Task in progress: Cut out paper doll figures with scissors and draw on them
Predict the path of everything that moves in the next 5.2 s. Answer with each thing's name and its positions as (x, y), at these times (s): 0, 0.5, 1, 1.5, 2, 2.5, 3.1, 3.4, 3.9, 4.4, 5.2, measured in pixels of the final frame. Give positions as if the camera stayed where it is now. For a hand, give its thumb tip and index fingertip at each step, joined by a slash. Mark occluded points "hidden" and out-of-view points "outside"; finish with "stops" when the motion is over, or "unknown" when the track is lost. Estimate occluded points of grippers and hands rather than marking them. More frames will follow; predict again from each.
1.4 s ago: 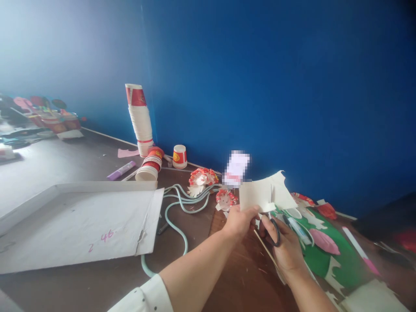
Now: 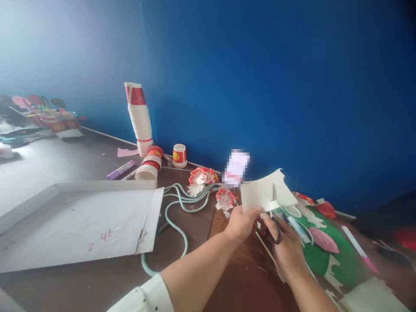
white paper sheet: (266, 192) (266, 191) (266, 193) (265, 192) (264, 193) (262, 194) (261, 194) stops
left hand: (264, 205)/(259, 217) (264, 205)/(259, 217) (261, 206)/(257, 215) (258, 205)/(256, 213) (258, 203)/(255, 210) (253, 196)/(246, 204) (258, 204)/(252, 203) (255, 202)/(248, 206) (254, 201)/(247, 206) (254, 202)/(248, 206) (257, 204)/(250, 203)
right hand: (264, 213)/(267, 231) (263, 215)/(267, 230) (262, 214)/(266, 230) (263, 215)/(268, 232) (263, 216)/(267, 232) (260, 219)/(255, 216) (259, 224)/(260, 234) (259, 225)/(258, 230) (258, 223)/(260, 235) unknown

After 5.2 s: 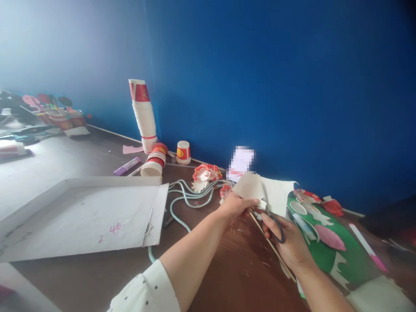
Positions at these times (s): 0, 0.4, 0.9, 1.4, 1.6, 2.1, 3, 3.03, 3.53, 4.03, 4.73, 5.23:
black-handled scissors: (270, 218) (273, 217) (272, 216) (273, 216) (272, 216) (274, 215) (279, 215) stops
white paper sheet: (263, 192) (265, 191) (266, 190) (266, 190) (266, 190) (270, 190) (273, 192) stops
left hand: (262, 200)/(254, 199) (255, 192)/(250, 199) (257, 196)/(252, 197) (257, 197)/(253, 198) (258, 197)/(253, 198) (252, 190)/(248, 194) (254, 194)/(250, 198) (254, 194)/(250, 199) (257, 193)/(254, 196) (256, 194)/(253, 196) (257, 196)/(255, 197) (261, 199)/(259, 201)
right hand: (262, 216)/(264, 228) (263, 216)/(266, 230) (264, 214)/(268, 231) (264, 212)/(266, 228) (264, 212)/(267, 229) (267, 210)/(268, 228) (272, 210)/(274, 229) (272, 209)/(274, 229) (270, 210)/(273, 229) (271, 211)/(268, 227) (271, 210)/(273, 229) (272, 211)/(274, 229)

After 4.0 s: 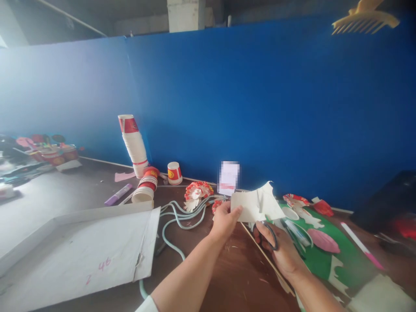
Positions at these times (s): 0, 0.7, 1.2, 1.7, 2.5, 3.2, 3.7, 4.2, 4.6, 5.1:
right hand: (258, 222)/(259, 239) (258, 221)/(263, 240) (259, 221)/(264, 241) (253, 222)/(260, 240) (254, 230)/(260, 243) (256, 231)/(263, 243) (258, 231)/(262, 240) (257, 226)/(262, 242) (257, 227)/(263, 242) (257, 231)/(264, 243)

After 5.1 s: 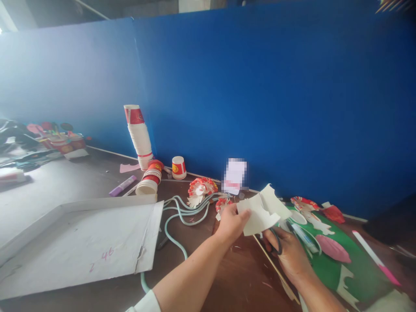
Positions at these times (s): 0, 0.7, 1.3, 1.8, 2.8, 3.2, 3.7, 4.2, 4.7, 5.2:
black-handled scissors: (272, 235) (270, 236) (272, 238) (276, 242) (277, 243) (278, 241) (278, 240) (275, 234) (275, 231) (276, 230)
left hand: (251, 211)/(250, 211) (251, 212)/(251, 212) (254, 214)/(255, 216) (259, 217)/(259, 219) (258, 218)/(259, 220) (257, 218)/(258, 219) (257, 217)/(258, 218) (251, 211)/(253, 213) (250, 210)/(250, 212) (249, 209)/(250, 212)
right hand: (263, 233)/(269, 246) (261, 234)/(267, 246) (263, 230)/(269, 245) (265, 234)/(268, 244) (264, 232)/(260, 237) (266, 234)/(269, 244) (267, 233)/(272, 246) stops

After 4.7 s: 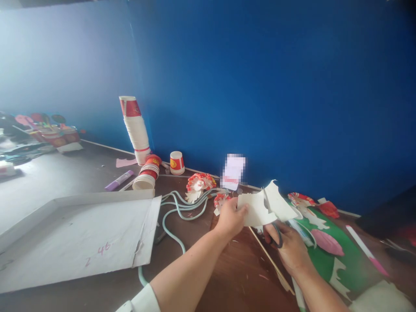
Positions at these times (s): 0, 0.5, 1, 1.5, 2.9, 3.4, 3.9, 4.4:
black-handled scissors: (273, 225) (274, 224) (273, 223) (274, 223) (288, 216) (282, 226) (300, 213) (287, 213)
white paper sheet: (266, 205) (266, 205) (265, 205) (264, 204) (265, 224) (263, 222) (273, 204) (262, 204)
white paper cutout piece: hidden hidden hidden hidden (236, 206) (228, 210) (219, 216) (226, 210)
left hand: (248, 205)/(249, 207) (248, 204)/(248, 207) (247, 204)/(247, 204) (246, 204)/(248, 206) (226, 205)/(222, 194) (234, 211)/(235, 191) (245, 206)/(249, 201) (268, 215)/(262, 211)
right hand: (265, 225)/(269, 240) (265, 221)/(271, 240) (264, 222)/(270, 241) (265, 221)/(270, 241) (273, 216)/(268, 212) (278, 230)/(277, 223) (284, 215)/(286, 205) (272, 215)/(273, 206)

